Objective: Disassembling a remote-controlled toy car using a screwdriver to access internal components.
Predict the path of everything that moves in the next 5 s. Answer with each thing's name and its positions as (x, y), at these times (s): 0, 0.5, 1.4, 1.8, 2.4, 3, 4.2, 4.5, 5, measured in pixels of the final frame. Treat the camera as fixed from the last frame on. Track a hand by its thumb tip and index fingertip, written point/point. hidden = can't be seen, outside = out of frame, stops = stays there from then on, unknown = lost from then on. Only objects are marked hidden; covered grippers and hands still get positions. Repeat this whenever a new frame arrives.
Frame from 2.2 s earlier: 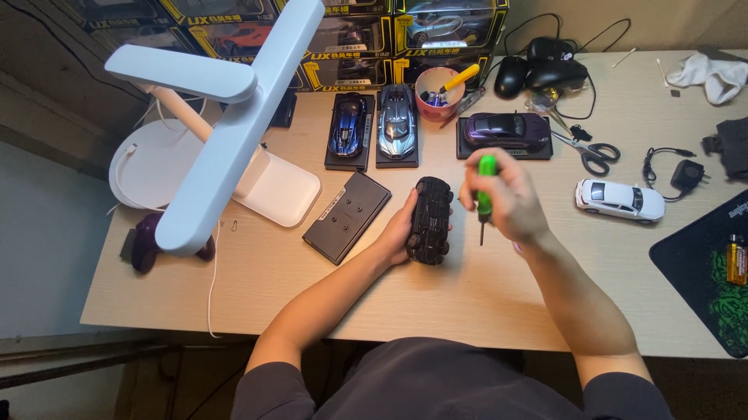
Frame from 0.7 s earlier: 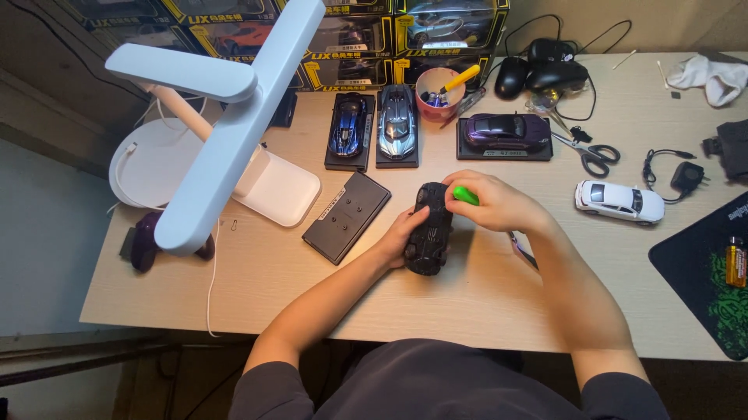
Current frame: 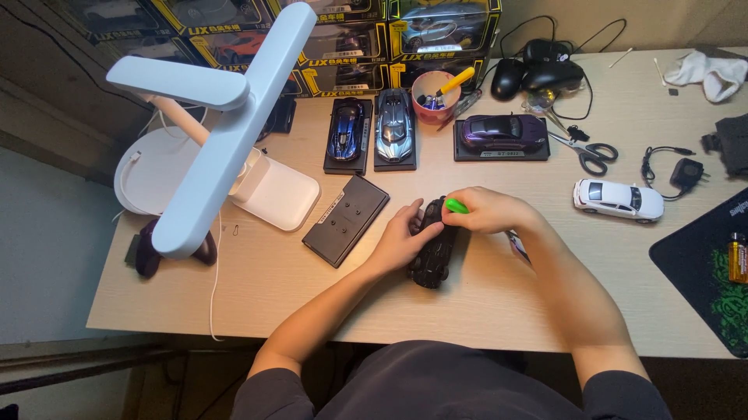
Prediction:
black toy car: (434, 244) (421, 241) (425, 241) (425, 241) (425, 241) (431, 240) (435, 228) stops
green-handled screwdriver: (457, 207) (455, 210) (441, 189) (414, 173) (463, 200) (462, 207) (480, 164) (485, 182) (473, 192)
black rectangular display base: (346, 220) (345, 216) (367, 201) (371, 212) (365, 221) (358, 220) stops
left hand: (444, 226)/(425, 205) (388, 223)/(362, 183) (354, 172)/(362, 175) (368, 181)/(377, 184) (359, 195)/(358, 193) (432, 237)/(412, 236) (436, 228)/(446, 221) (437, 227)/(442, 218) (438, 230)/(437, 217)
right hand: (446, 224)/(454, 224) (446, 224)/(455, 228) (427, 192)/(426, 192) (404, 174)/(403, 173) (450, 213)/(451, 202) (458, 216)/(472, 219) (464, 163)/(462, 166) (481, 173)/(488, 178) (466, 187)/(469, 191)

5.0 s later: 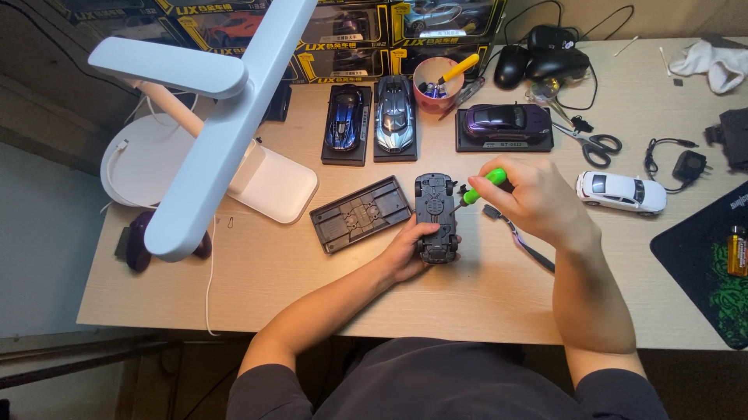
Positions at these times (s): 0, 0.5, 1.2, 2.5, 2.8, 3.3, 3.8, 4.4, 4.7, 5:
right hand: (474, 182)/(478, 185) (475, 176)/(480, 182) (481, 183)/(488, 185) (486, 192)/(486, 175) (486, 189)/(492, 177) (475, 199)/(482, 167) (485, 194)/(483, 167) (484, 201)/(491, 179) (491, 196)/(494, 175) (490, 185)/(513, 149)

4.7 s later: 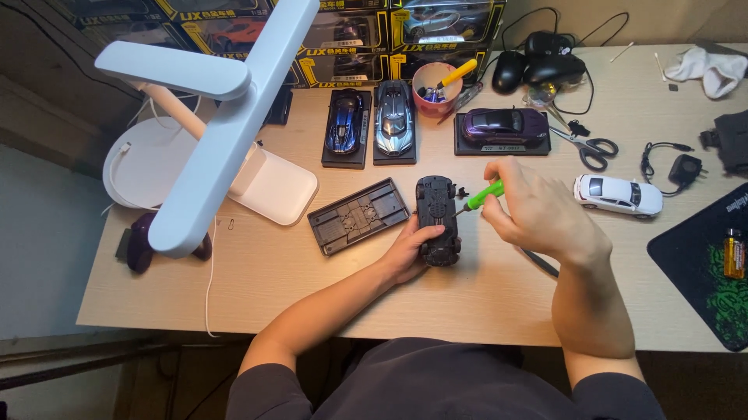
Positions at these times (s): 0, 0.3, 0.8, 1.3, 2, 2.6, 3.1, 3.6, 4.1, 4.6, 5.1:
green-handled screwdriver: (484, 196) (489, 185) (465, 206) (460, 208) (459, 213) (461, 213) (460, 213) (460, 218) (460, 214) (460, 217) (466, 205)
right hand: (489, 198)/(492, 178) (488, 188)/(511, 152) (455, 210)/(456, 210) (451, 212)/(477, 219) (449, 221)/(473, 222) (450, 216)/(477, 219) (452, 220)/(477, 221) (463, 224)/(475, 227) (451, 221)/(476, 224) (455, 223)/(479, 225) (450, 210)/(469, 211)

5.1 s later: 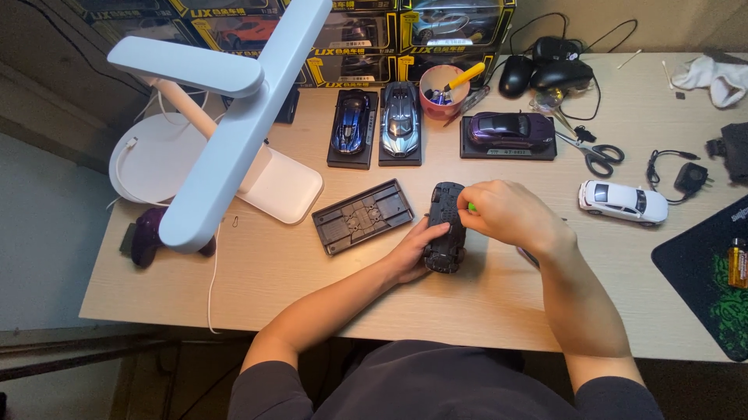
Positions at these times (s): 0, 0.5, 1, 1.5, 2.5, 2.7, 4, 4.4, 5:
black toy car: (445, 228) (446, 244) (446, 227) stops
green-handled screwdriver: (472, 208) (468, 180) (505, 177) (541, 160) (491, 164) (491, 164) (484, 170) stops
right hand: (457, 212)/(476, 214) (398, 200)/(407, 201) (472, 169)/(471, 174) (548, 163)/(560, 146) (497, 154)/(503, 146) (498, 153)/(505, 144) (478, 166)/(482, 160) stops

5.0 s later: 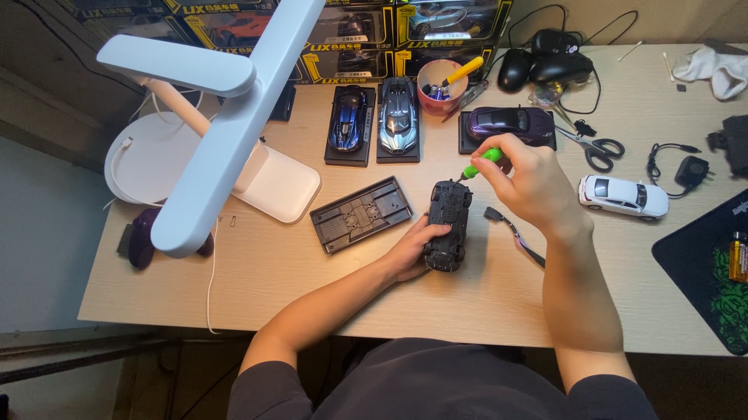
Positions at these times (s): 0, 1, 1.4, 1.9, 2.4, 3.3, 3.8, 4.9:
right hand: (476, 161)/(480, 154) (476, 161)/(480, 152) (475, 161)/(479, 152) (475, 161)/(480, 152) (487, 172)/(485, 162) (490, 173)/(484, 161) (487, 172)/(493, 155) (485, 161)/(498, 164)

